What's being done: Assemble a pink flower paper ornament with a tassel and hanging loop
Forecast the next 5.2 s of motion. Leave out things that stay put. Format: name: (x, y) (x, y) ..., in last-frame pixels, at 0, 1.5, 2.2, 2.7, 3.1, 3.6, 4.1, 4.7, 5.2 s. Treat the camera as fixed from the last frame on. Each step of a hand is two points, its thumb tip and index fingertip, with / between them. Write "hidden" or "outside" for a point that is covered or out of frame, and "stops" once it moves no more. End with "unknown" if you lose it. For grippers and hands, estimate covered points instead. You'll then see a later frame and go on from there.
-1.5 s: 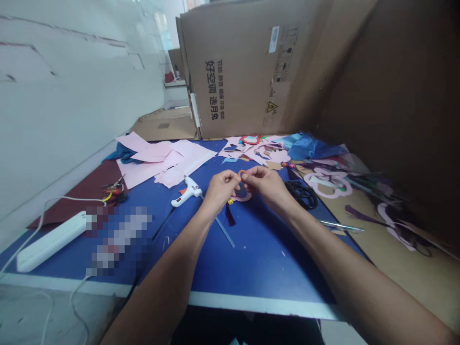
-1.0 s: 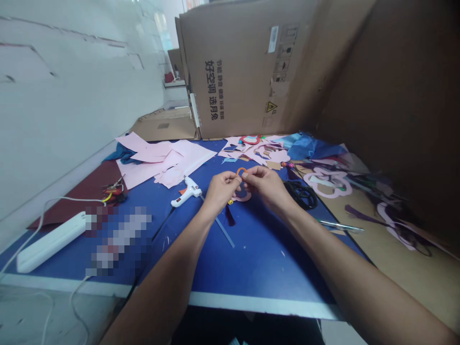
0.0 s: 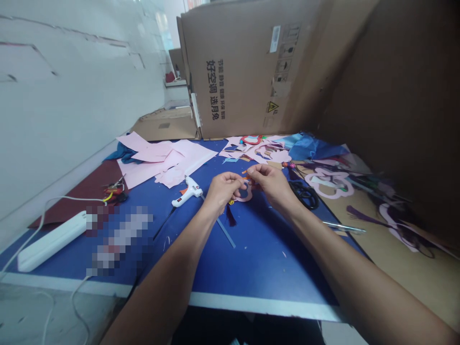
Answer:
orange cord loop: (245, 176) (243, 179) (240, 176) (240, 178) (243, 176) (243, 175) (241, 173) (234, 169) (244, 169)
left hand: (243, 182)/(243, 181) (242, 182)/(243, 182) (237, 176)/(237, 178) (238, 179)/(238, 181) (238, 176)/(238, 178) (238, 175)/(238, 178) (235, 172)/(234, 175) (231, 171)/(229, 175) (241, 171)/(241, 176)
right hand: (245, 170)/(249, 175) (241, 179)/(247, 180) (243, 171)/(245, 179) (241, 174)/(244, 181) (247, 168)/(246, 176) stops

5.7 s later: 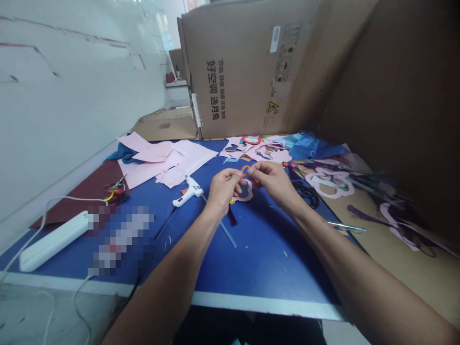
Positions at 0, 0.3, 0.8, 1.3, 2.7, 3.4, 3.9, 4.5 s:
right hand: (245, 167)/(251, 177) (242, 171)/(246, 177) (243, 170)/(248, 176) (242, 173)/(247, 178) (243, 170)/(248, 177) (245, 167)/(249, 175) (247, 169)/(249, 167) (244, 172)/(248, 161)

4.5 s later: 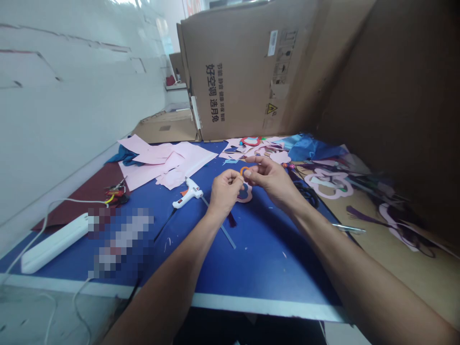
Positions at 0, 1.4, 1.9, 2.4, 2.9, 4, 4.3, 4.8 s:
right hand: (242, 174)/(246, 163) (245, 170)/(249, 174) (244, 169)/(248, 174) (241, 173)/(246, 178) stops

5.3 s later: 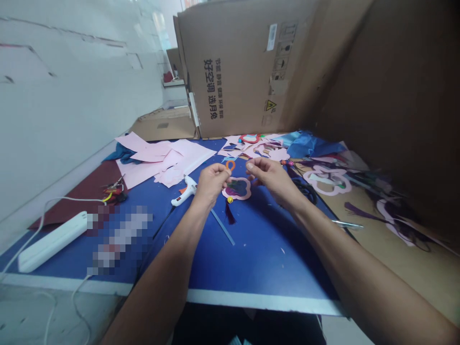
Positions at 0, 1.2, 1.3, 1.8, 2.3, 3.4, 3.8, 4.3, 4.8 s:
orange cord loop: (231, 165) (223, 164) (226, 165) (236, 170) (243, 170) (241, 175) (256, 172) (255, 175) (255, 175)
left hand: (232, 172)/(230, 175) (224, 171)/(222, 174) (227, 172)/(225, 175) (237, 178)/(235, 179) (237, 179)/(239, 177) (234, 174)/(235, 174) (231, 181)/(233, 182) (231, 186)/(233, 186) (233, 188)/(235, 190)
right hand: (243, 166)/(247, 169) (246, 173)/(251, 174) (245, 172)/(249, 173) (238, 175)/(241, 174) (241, 170)/(247, 175) (239, 177)/(246, 179) (256, 174)/(259, 177) (259, 174)/(261, 170) (248, 179)/(252, 174)

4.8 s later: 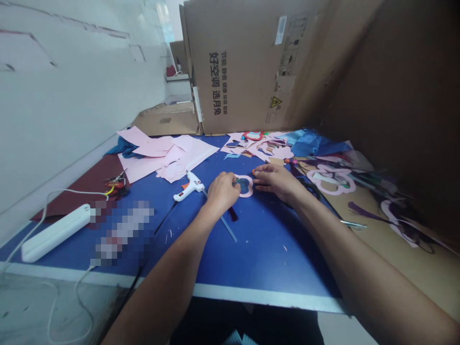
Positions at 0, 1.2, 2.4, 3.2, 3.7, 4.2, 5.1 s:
pink paper flower with tassel: (242, 186) hidden (237, 188) (239, 188) (237, 186) (237, 186) (234, 177)
right hand: (251, 176)/(255, 171) (259, 153)/(261, 152) (241, 185)/(249, 183) (262, 173)/(257, 170) (259, 174)/(252, 173) (246, 186)/(244, 190) (244, 191)/(228, 194)

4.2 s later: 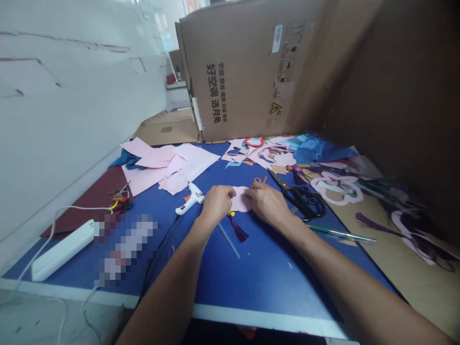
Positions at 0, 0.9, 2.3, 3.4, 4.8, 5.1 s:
left hand: (225, 198)/(238, 196) (225, 198)/(238, 197) (225, 198)/(239, 197) (239, 196)/(242, 193) (181, 213)/(178, 211) (182, 214)/(183, 213)
right hand: (249, 197)/(246, 201) (246, 203)/(231, 207) (255, 194)/(242, 195) (263, 187)/(252, 180) stops

